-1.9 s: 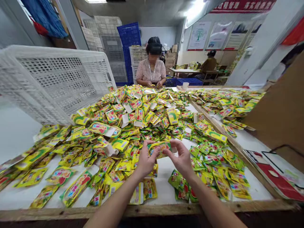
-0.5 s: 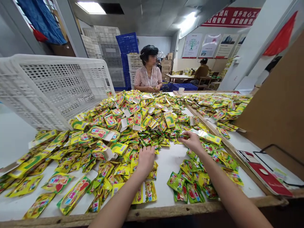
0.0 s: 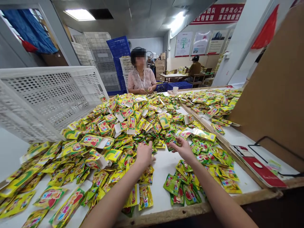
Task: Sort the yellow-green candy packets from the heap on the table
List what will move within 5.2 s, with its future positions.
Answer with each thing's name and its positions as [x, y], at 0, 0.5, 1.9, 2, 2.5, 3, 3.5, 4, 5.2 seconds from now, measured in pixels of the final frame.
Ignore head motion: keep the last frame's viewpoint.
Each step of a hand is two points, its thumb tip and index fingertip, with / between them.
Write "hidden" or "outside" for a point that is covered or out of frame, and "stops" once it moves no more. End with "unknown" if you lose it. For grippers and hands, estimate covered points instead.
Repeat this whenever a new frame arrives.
green candy packet: [173, 144] [167, 148] [165, 141] [161, 145] [158, 148] hidden hidden hidden hidden
yellow candy packet: hidden [155, 151] [163, 143] [160, 147] [157, 152] hidden hidden hidden hidden
yellow-green candy box: hidden hidden [151, 152] [150, 155] [153, 159] [152, 159] [152, 153] [221, 111] hidden
left hand: [153, 158]/[151, 146] [154, 149]/[149, 152] [153, 158]/[147, 149] [151, 159]/[147, 150] [152, 164]/[149, 154] [153, 163]/[150, 155] [148, 153]/[148, 151] [136, 148]/[132, 141] [153, 147]/[149, 145]
right hand: [169, 142]/[172, 139] [164, 146]/[163, 146] [161, 143]/[162, 140] [158, 147]/[159, 145] [158, 149]/[162, 145] [150, 164]/[151, 164] [155, 154]/[159, 142] [206, 110]/[208, 106] [158, 147]/[155, 145]

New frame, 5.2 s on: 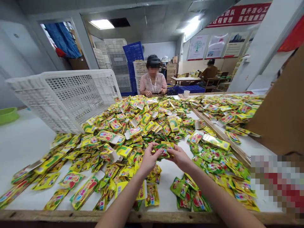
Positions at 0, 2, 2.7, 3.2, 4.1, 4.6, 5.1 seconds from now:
bunch of green and yellow candy packets: [164, 150] [177, 150] [173, 156] [177, 156] [169, 154] hidden hidden
yellow-green candy box: hidden [164, 155] [162, 162] [165, 165] [165, 166] [162, 163] [163, 158]
left hand: [163, 148]/[159, 146] [165, 169]/[164, 148] [160, 170]/[163, 151] [164, 171]/[166, 153] [169, 172]/[165, 158] [164, 169]/[162, 153] [164, 163]/[159, 147]
right hand: [168, 148]/[165, 147] [172, 153]/[173, 152] [172, 159]/[169, 156] [175, 159]/[171, 158] [168, 156]/[170, 154] [165, 162]/[163, 165] [163, 159]/[161, 161]

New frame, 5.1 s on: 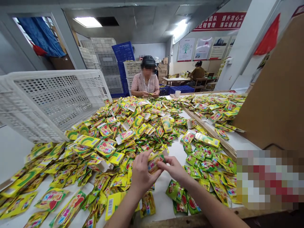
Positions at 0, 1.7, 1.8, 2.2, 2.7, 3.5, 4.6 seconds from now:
green candy packet: hidden hidden hidden hidden [170, 145] [168, 149] [165, 153]
yellow candy packet: hidden hidden hidden hidden hidden [148, 158] [166, 157]
right hand: [156, 163]/[154, 165] [184, 172]/[181, 151] [178, 170]/[179, 152] [178, 141]/[172, 138] [170, 148]/[171, 148] [162, 151]/[166, 149] [166, 151]/[165, 153]

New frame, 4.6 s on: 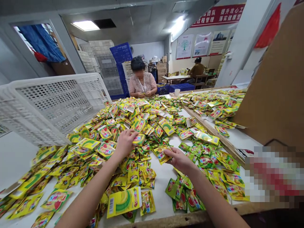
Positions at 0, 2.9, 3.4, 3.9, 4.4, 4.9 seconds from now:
yellow-green candy box: [138, 139] hidden hidden [152, 161] [158, 158] [173, 145]

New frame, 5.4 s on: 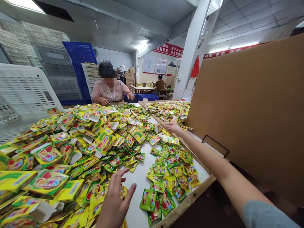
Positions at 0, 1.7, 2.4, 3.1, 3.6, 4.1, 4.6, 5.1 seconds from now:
green candy packet: hidden hidden [145, 168] [151, 163] [150, 164] [140, 166] [140, 165] [135, 175]
yellow candy packet: hidden hidden hidden [133, 161] [131, 167] [136, 170] [139, 170] [132, 180]
yellow-green candy box: hidden hidden hidden hidden hidden hidden [109, 139] [119, 164]
left hand: [133, 183]/[129, 171] [144, 156]/[139, 148] [129, 178]/[132, 173] [135, 166]/[132, 162] [127, 169]/[128, 168] [133, 171]/[132, 168] [111, 144]/[105, 135] [122, 154]/[124, 159]
right hand: [164, 125]/[164, 124] [121, 182]/[128, 175] [141, 167]/[143, 168] [147, 166]/[149, 160] [145, 165]/[146, 160] [138, 166]/[136, 167] [139, 167]/[138, 169] [135, 179]/[128, 174]

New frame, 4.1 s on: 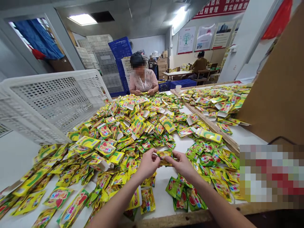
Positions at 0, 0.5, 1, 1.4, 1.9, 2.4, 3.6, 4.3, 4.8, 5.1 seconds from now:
green candy packet: [167, 155] [168, 154] [162, 163] [166, 151] [161, 151] [158, 154] hidden hidden hidden hidden
yellow candy packet: [164, 158] [167, 159] [159, 166] [163, 158] [159, 155] [157, 157] hidden hidden hidden hidden
yellow-green candy box: hidden [141, 126] [148, 149] [154, 156] [151, 161] [153, 164] [150, 156] [229, 103] hidden hidden
left hand: [160, 158]/[160, 155] [143, 130]/[138, 122] [151, 141]/[153, 146] [154, 164]/[152, 153] [151, 166]/[149, 156] [155, 171]/[152, 159] [152, 159]/[147, 150] [136, 150]/[131, 144] [144, 159]/[143, 158] [151, 174]/[152, 170]
right hand: [166, 156]/[164, 156] [166, 156]/[166, 157] [162, 166]/[156, 160] [163, 152]/[160, 151] [159, 154]/[157, 152] [153, 158]/[154, 151] [153, 156]/[154, 156] [211, 106]/[220, 103] [167, 146]/[169, 147] [168, 149]/[168, 145]

